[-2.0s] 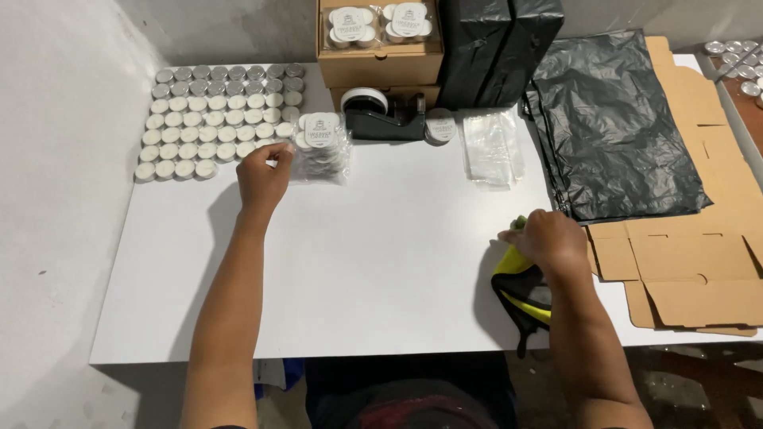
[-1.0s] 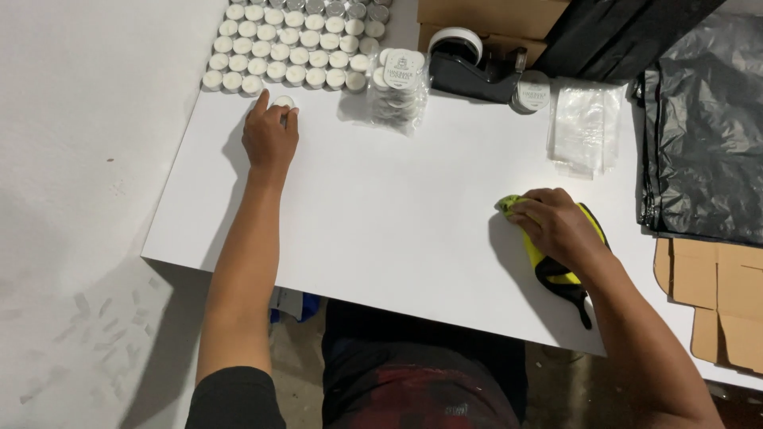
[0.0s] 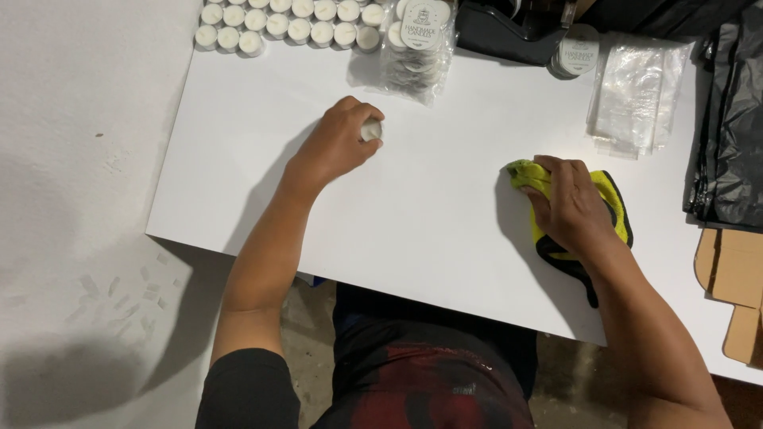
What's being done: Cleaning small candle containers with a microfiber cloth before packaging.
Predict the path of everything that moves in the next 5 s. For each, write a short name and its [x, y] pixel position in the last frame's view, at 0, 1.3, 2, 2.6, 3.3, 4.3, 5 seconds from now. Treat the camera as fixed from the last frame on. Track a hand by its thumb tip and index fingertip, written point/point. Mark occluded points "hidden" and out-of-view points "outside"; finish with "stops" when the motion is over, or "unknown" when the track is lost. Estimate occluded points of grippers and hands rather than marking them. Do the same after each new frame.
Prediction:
white tealight candle in metal cup: [371, 130] [498, 157] [498, 163] stops
yellow and black microfiber cloth: [578, 223] [561, 205] stops
left hand: [371, 144]/[377, 120] [488, 174]/[497, 148] [484, 183]/[492, 161] [483, 174]/[491, 151] [486, 180]/[493, 158] [484, 173]/[490, 152] [483, 175]/[493, 154]
right hand: [531, 190]/[538, 165] [512, 176]/[505, 162] [516, 170]/[511, 159] [509, 182]/[504, 173] [514, 173]/[510, 164] [511, 181]/[503, 176] [509, 183]/[501, 175]

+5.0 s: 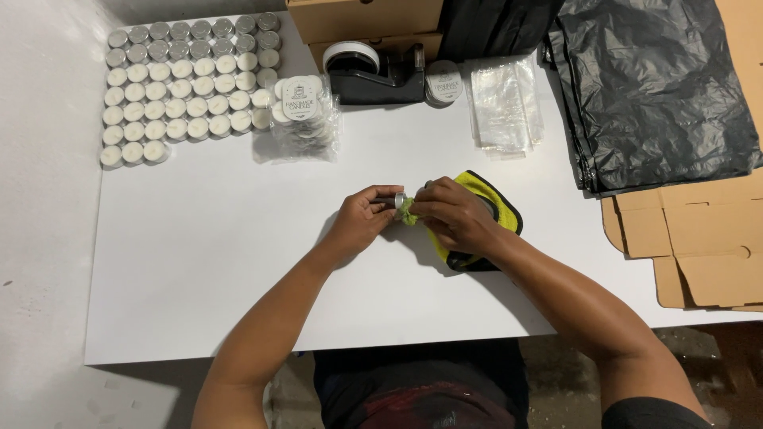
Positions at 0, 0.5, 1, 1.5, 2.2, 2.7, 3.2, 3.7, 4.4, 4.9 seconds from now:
left hand: [398, 212]/[401, 191] [396, 211]/[394, 190] [399, 219]/[397, 195] [408, 224]/[407, 196] [403, 231]/[403, 202] [402, 227]/[407, 196] [403, 222]/[407, 193] [406, 231]/[405, 198] [408, 226]/[408, 197] [411, 238]/[406, 203]
right hand: [420, 214]/[409, 210] [420, 212]/[412, 210] [423, 207]/[415, 201] [424, 204]/[412, 198] [423, 205]/[412, 201] [420, 218]/[408, 214] [423, 208]/[412, 202] [421, 208]/[413, 195] [422, 217]/[409, 213] [422, 205]/[413, 199]

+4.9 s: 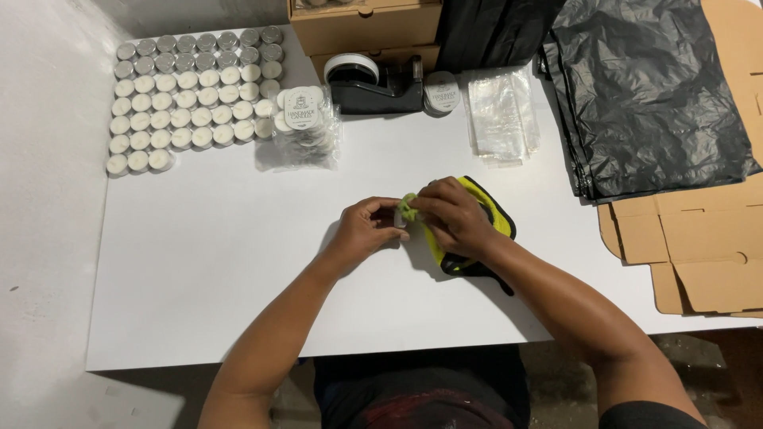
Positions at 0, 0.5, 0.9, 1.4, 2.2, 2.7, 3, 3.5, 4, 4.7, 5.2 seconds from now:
right hand: [420, 211]/[411, 206] [421, 218]/[411, 209] [424, 225]/[411, 220] [423, 213]/[414, 209] [419, 220]/[411, 216] [414, 231]/[404, 230] [415, 232]/[405, 226] [419, 228]/[409, 226] [422, 216]/[415, 214] [420, 226]/[408, 223] [421, 228]/[410, 226]

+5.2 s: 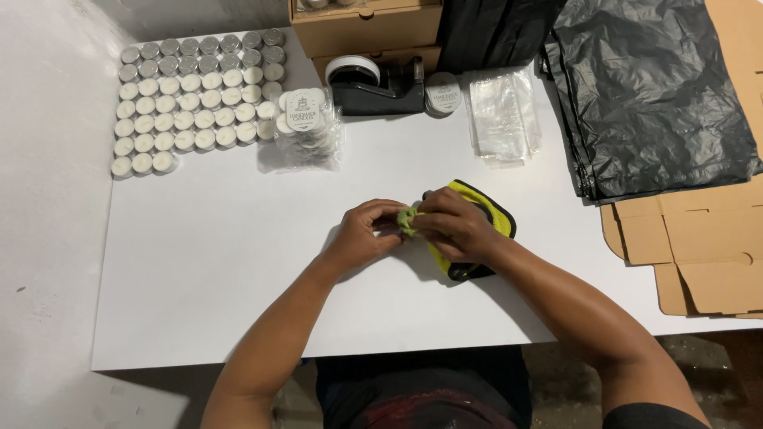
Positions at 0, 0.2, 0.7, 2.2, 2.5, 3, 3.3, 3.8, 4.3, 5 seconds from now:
right hand: [421, 227]/[411, 225] [423, 216]/[414, 212] [422, 223]/[412, 214] [415, 235]/[405, 229] [417, 227]/[406, 225] [422, 221]/[412, 219] [422, 217]/[412, 214] [422, 213]/[416, 205] [417, 225]/[411, 220] [421, 211]/[415, 205]

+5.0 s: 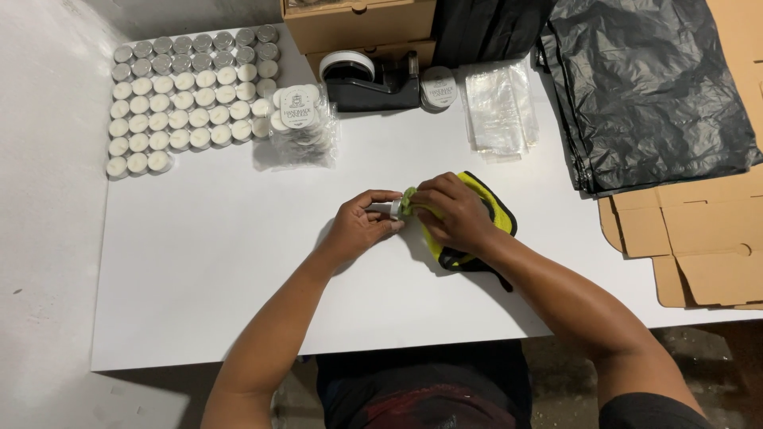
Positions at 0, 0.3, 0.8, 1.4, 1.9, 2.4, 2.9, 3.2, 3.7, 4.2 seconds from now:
left hand: [400, 229]/[400, 198] [395, 219]/[397, 202] [395, 225]/[400, 202] [401, 234]/[400, 202] [397, 223]/[400, 197] [399, 228]/[402, 199] [401, 230]/[401, 197] [401, 230]/[403, 192] [381, 216]/[398, 194] [398, 228]/[398, 201]
right hand: [418, 207]/[412, 201] [418, 208]/[412, 201] [415, 221]/[406, 216] [415, 219]/[408, 213] [413, 225]/[402, 217] [418, 207]/[411, 200] [417, 214]/[408, 206] [420, 211]/[410, 202] [412, 224]/[401, 223] [414, 214]/[405, 212]

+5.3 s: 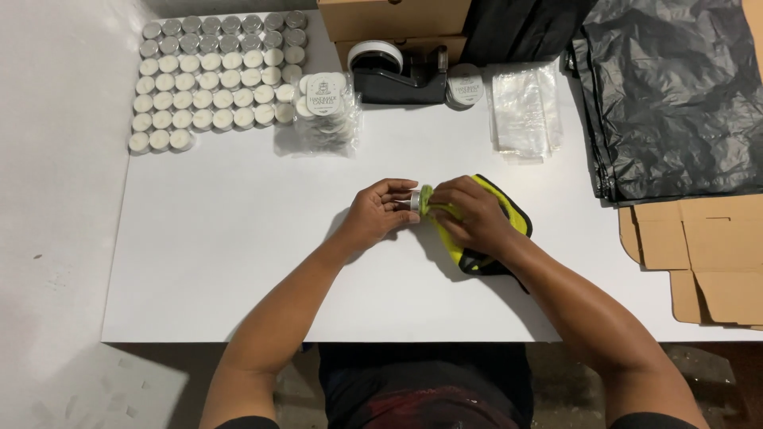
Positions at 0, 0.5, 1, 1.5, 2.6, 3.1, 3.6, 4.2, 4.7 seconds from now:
right hand: [435, 208]/[429, 200] [433, 218]/[426, 206] [436, 205]/[435, 188] [430, 223]/[425, 206] [433, 215]/[429, 199] [438, 202]/[438, 185] [434, 213]/[431, 197] [434, 210]/[431, 193] [431, 221]/[425, 206]

